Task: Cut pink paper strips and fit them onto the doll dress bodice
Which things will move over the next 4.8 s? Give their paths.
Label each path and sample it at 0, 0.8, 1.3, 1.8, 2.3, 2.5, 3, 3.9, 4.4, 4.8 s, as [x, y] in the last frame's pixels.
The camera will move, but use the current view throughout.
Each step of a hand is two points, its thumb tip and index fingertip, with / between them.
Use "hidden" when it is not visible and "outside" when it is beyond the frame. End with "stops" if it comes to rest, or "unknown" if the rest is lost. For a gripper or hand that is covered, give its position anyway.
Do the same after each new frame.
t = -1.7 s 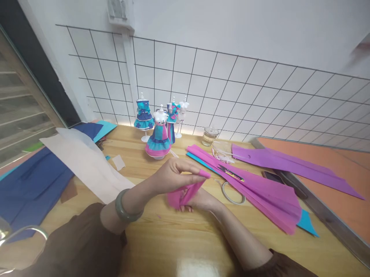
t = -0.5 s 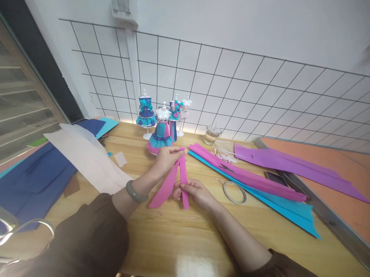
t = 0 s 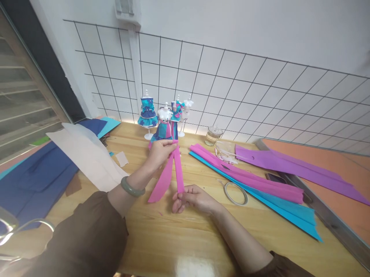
pink paper strip: [176, 163] [188, 173] [189, 184] [183, 188] [200, 184] [198, 186] [207, 169] stops
left hand: [181, 144]/[180, 143] [195, 157]/[195, 155] [192, 156]/[192, 160] [201, 183]/[199, 189] [196, 194]/[200, 190] [194, 192]/[199, 188] [183, 176]/[187, 162] [175, 156]/[178, 157] [172, 155]/[173, 157] [170, 150]/[172, 155]
right hand: [179, 196]/[174, 201] [188, 182]/[180, 180] [189, 177]/[187, 183] [203, 171]/[195, 172] [205, 180]/[206, 183] [204, 185]/[203, 187] [218, 170]/[221, 175] [215, 175]/[220, 179] [215, 175]/[219, 179] [214, 174]/[217, 178]

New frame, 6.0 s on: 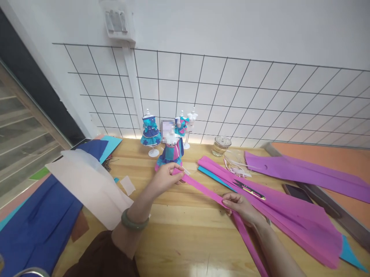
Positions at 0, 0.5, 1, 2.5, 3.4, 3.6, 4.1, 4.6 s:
pink paper strip: [217, 199] [214, 199] [208, 212] [190, 178] [184, 177] stops
left hand: [187, 175]/[184, 173] [185, 169]/[181, 172] [193, 174]/[188, 174] [166, 123]/[166, 126] [170, 123]/[168, 126] [168, 122]/[167, 125] [168, 120]/[166, 123] [174, 128]/[174, 128]
right hand: [223, 203]/[224, 206] [218, 203]/[220, 207] [211, 205]/[204, 192] [175, 157]/[172, 161] [172, 153]/[170, 158] [170, 151]/[168, 155] [169, 151]/[168, 156] [170, 153]/[173, 157]

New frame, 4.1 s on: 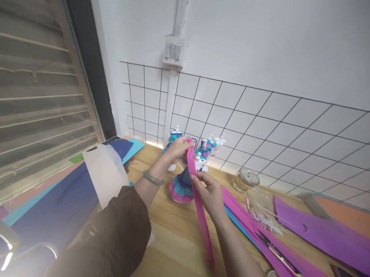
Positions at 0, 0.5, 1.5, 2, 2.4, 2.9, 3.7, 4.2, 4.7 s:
pink paper strip: [199, 206] [200, 207] [201, 206] [202, 207] [202, 208] [195, 200] [200, 209] [201, 212] [201, 212]
mini mannequin with teal, pink-hemmed skirt: [184, 182] [184, 182] [186, 183] [186, 184] [186, 188] [182, 187] [183, 201] stops
navy, teal and pink paper bodice piece: hidden hidden hidden hidden hidden [185, 178] [187, 186] [188, 189] [188, 189]
left hand: [197, 142]/[194, 144] [202, 151]/[200, 150] [198, 167]/[204, 162] [196, 160]/[197, 156] [200, 175]/[198, 156] [194, 167]/[193, 153] [201, 173]/[199, 162] [201, 177]/[200, 164] [200, 180]/[201, 164]
right hand: [193, 176]/[189, 180] [193, 177]/[194, 181] [195, 175]/[197, 168] [195, 176]/[200, 178] [195, 176]/[199, 179] [200, 175]/[197, 166] [202, 183]/[197, 182] [199, 185]/[198, 187] [199, 185]/[198, 187]

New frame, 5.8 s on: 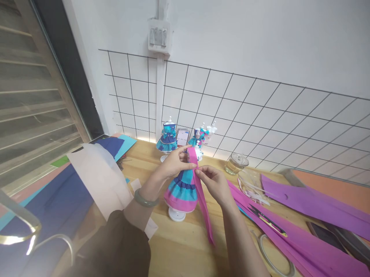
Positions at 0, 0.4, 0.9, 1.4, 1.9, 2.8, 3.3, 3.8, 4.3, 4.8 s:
pink paper strip: [201, 194] [201, 194] [199, 193] [196, 198] [194, 198] [190, 198] [201, 201] [208, 199] [208, 200] [207, 194]
mini mannequin with teal, pink-hemmed skirt: [184, 186] [184, 186] [183, 187] [181, 188] [180, 188] [181, 190] [184, 194] [186, 195] [191, 194] [185, 188]
navy, teal and pink paper bodice piece: [187, 177] [187, 176] [185, 174] [183, 176] [182, 176] [184, 177] [187, 182] [189, 185] [193, 184] [189, 178]
left hand: [198, 166]/[194, 145] [198, 165]/[194, 146] [195, 155]/[193, 152] [194, 156]/[194, 153] [194, 156]/[195, 153] [195, 155]/[198, 157] [195, 156]/[198, 151] [196, 158]/[198, 153] [201, 161]/[196, 148] [199, 160]/[190, 150]
right hand: [197, 171]/[196, 173] [197, 171]/[196, 174] [197, 172]/[194, 175] [199, 168]/[196, 169] [196, 174]/[196, 178] [195, 174]/[195, 172] [200, 175]/[199, 177] [203, 177]/[201, 178] [204, 177]/[201, 178] [202, 174]/[199, 173]

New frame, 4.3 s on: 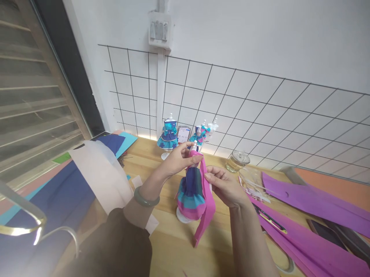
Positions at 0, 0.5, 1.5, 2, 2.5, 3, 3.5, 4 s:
pink paper strip: [209, 196] [208, 191] [207, 189] [210, 194] [217, 188] [212, 191] [209, 194] [208, 195]
mini mannequin with teal, pink-hemmed skirt: [191, 191] [185, 185] [185, 186] [185, 186] [184, 186] [182, 191] [181, 190] [181, 188]
navy, teal and pink paper bodice piece: [194, 181] [189, 175] [190, 180] [192, 180] [210, 181] [200, 195] stops
left hand: [202, 158]/[197, 145] [200, 157]/[191, 147] [198, 154]/[188, 146] [197, 154]/[187, 146] [199, 155]/[191, 148] [200, 170]/[202, 153] [198, 163]/[202, 149] [203, 164]/[208, 160]
right hand: [205, 174]/[201, 175] [203, 170]/[199, 170] [204, 171]/[204, 178] [207, 173]/[212, 183] [217, 168]/[221, 183] [208, 169]/[203, 168] [202, 169]/[201, 179] [205, 166]/[206, 158]

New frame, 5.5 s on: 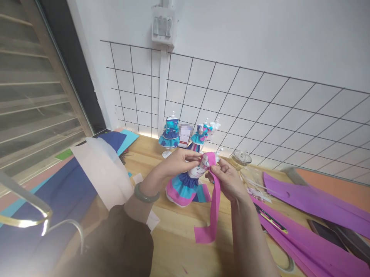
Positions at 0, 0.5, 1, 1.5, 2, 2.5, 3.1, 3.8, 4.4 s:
pink paper strip: [216, 197] [215, 197] [214, 197] [212, 194] [205, 192] [199, 192] [200, 190] [198, 190] [197, 188]
mini mannequin with teal, pink-hemmed skirt: [185, 185] [185, 185] [184, 185] [184, 182] [182, 180] [181, 178] stops
left hand: [201, 165]/[208, 156] [200, 162]/[207, 160] [198, 163]/[203, 168] [203, 170]/[208, 162] [199, 165]/[201, 161] [194, 165]/[199, 159] [192, 166]/[198, 160] [193, 166]/[194, 160] [197, 168]/[199, 158]
right hand: [211, 166]/[210, 164] [210, 166]/[209, 163] [208, 166]/[206, 160] [207, 162]/[206, 159] [200, 164]/[202, 155] [194, 165]/[197, 156] [192, 166]/[194, 161] [191, 169]/[192, 160] [196, 165]/[195, 164]

